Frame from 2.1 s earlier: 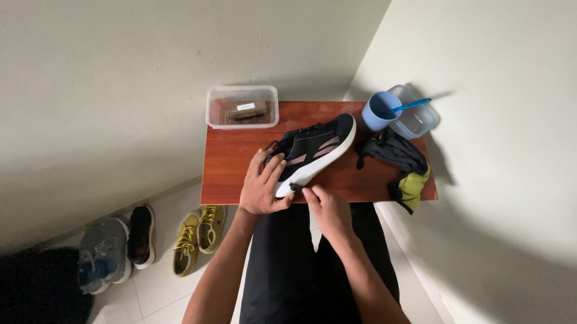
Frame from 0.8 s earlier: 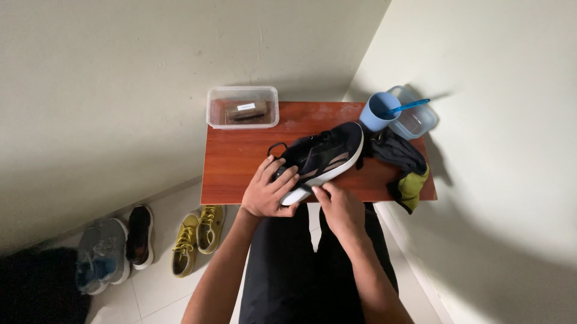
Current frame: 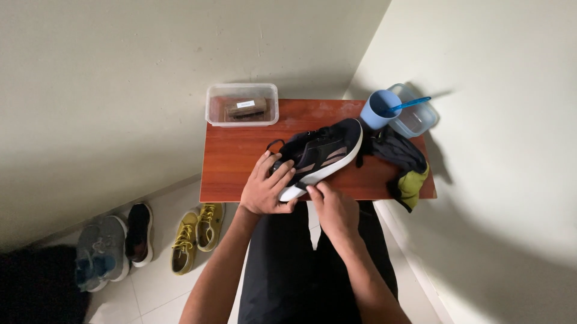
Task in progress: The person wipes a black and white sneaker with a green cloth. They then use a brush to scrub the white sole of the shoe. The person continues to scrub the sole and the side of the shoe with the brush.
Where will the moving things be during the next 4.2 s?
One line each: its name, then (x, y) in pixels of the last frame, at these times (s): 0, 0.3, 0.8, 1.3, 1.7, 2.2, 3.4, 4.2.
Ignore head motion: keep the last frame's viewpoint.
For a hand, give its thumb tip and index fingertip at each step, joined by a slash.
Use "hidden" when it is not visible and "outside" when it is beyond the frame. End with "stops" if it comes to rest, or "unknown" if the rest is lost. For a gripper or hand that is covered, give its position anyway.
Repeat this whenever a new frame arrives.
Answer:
small black scrubbing brush: (305, 187) (322, 178) (318, 176) (311, 177) (316, 176) (308, 180) (317, 180) (314, 182)
left hand: (299, 198)/(297, 169) (299, 198)/(296, 168) (295, 190)/(287, 156) (292, 188)/(283, 153) (292, 190)/(283, 153) (293, 190)/(283, 155) (299, 198)/(296, 168) (299, 199)/(299, 170)
right hand: (307, 189)/(316, 191) (325, 177)/(333, 182) (320, 177)/(328, 180) (314, 180)/(320, 195) (321, 177)/(323, 190) (310, 182)/(321, 197) (319, 181)/(328, 184) (316, 182)/(326, 191)

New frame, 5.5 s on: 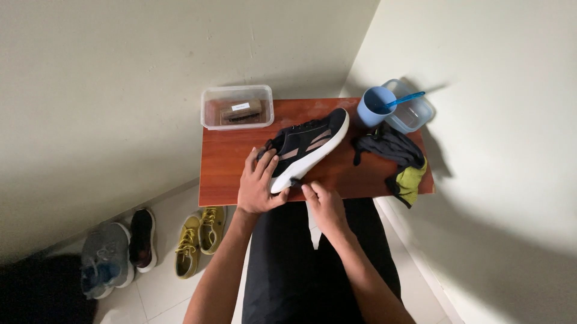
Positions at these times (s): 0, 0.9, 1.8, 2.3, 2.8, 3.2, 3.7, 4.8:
small black scrubbing brush: (300, 184) (313, 174) (311, 176) (313, 174) (309, 176) (292, 192) (295, 189) (302, 182)
right hand: (302, 185)/(309, 198) (317, 177)/(326, 195) (314, 177)/(323, 195) (317, 176)/(324, 191) (311, 179)/(319, 193) (293, 191)/(305, 204) (297, 188)/(309, 204) (306, 183)/(312, 198)

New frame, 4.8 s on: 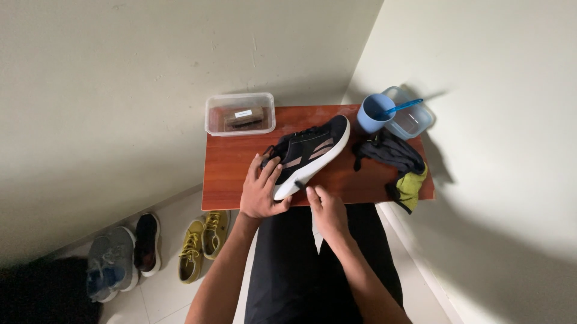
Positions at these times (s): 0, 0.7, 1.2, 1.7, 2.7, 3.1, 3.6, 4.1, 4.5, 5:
small black scrubbing brush: (304, 187) (303, 189) (300, 192) (299, 191) (315, 179) (298, 193) (298, 192) (296, 193) (315, 179) (315, 179)
right hand: (307, 188)/(313, 202) (306, 188)/(314, 203) (302, 192)/(309, 207) (301, 190)/(309, 205) (318, 182)/(321, 193) (301, 190)/(313, 208) (301, 193)/(305, 203) (298, 194)/(300, 196) (319, 181)/(323, 180) (319, 181)/(325, 181)

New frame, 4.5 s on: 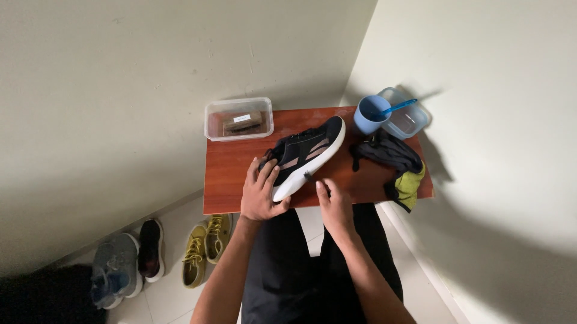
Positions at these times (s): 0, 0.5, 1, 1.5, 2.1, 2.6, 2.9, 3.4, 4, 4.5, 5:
small black scrubbing brush: (313, 180) (313, 180) (306, 186) (297, 192) (302, 189) (292, 197) (313, 180) (303, 187) (313, 179) (315, 180) (321, 180)
left hand: (292, 197)/(280, 165) (292, 198)/(280, 166) (292, 198)/(280, 166) (292, 197)/(280, 166) (292, 197)/(280, 165) (291, 199)/(280, 166) (291, 197)/(280, 166) (292, 198)/(280, 166) (291, 197)/(279, 165) (293, 199)/(283, 168) (297, 205)/(294, 177)
right hand: (317, 181)/(322, 181) (317, 182)/(323, 182) (309, 187)/(315, 196) (301, 194)/(304, 196) (305, 191)/(310, 194) (299, 197)/(301, 203) (316, 183)/(321, 185) (308, 188)/(316, 202) (318, 181)/(319, 192) (319, 182)/(324, 191) (323, 183)/(332, 186)

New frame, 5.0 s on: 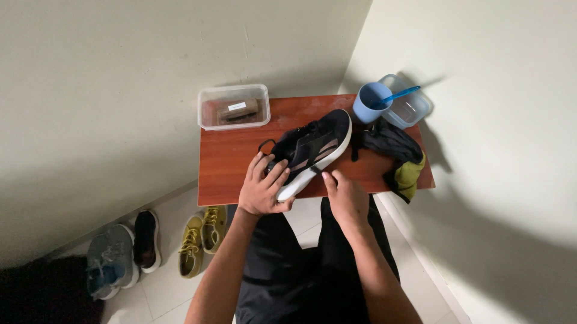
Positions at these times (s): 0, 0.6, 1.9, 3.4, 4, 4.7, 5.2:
small black scrubbing brush: (320, 172) (311, 177) (315, 173) (315, 168) (299, 182) (315, 174) (314, 173)
left hand: (295, 197)/(292, 168) (295, 197)/(292, 168) (294, 197)/(291, 168) (288, 187)/(275, 154) (292, 190)/(281, 159) (294, 198)/(293, 168) (295, 197)/(292, 167)
right hand: (322, 174)/(331, 178) (313, 178)/(321, 182) (317, 174)/(326, 179) (320, 171)/(322, 185) (306, 180)/(313, 190) (317, 175)/(327, 179) (316, 175)/(326, 179)

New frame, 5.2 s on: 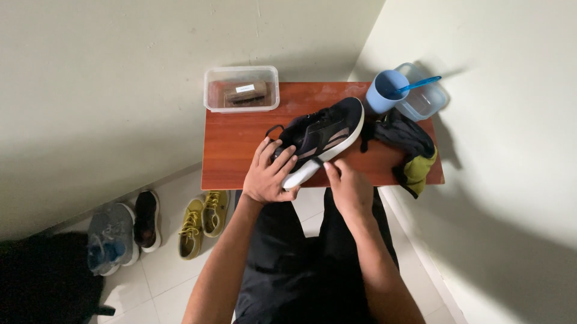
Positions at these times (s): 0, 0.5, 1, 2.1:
black sneaker with white sole: (320, 138) (319, 135) (309, 129) (318, 136)
small black scrubbing brush: (322, 163) (305, 170) (302, 166) (314, 168)
left hand: (301, 186)/(300, 155) (300, 183)/(294, 151) (292, 173)/(281, 138) (301, 184)/(295, 152)
right hand: (324, 165)/(333, 169) (308, 171)/(316, 178) (306, 167)/(308, 173) (317, 170)/(324, 176)

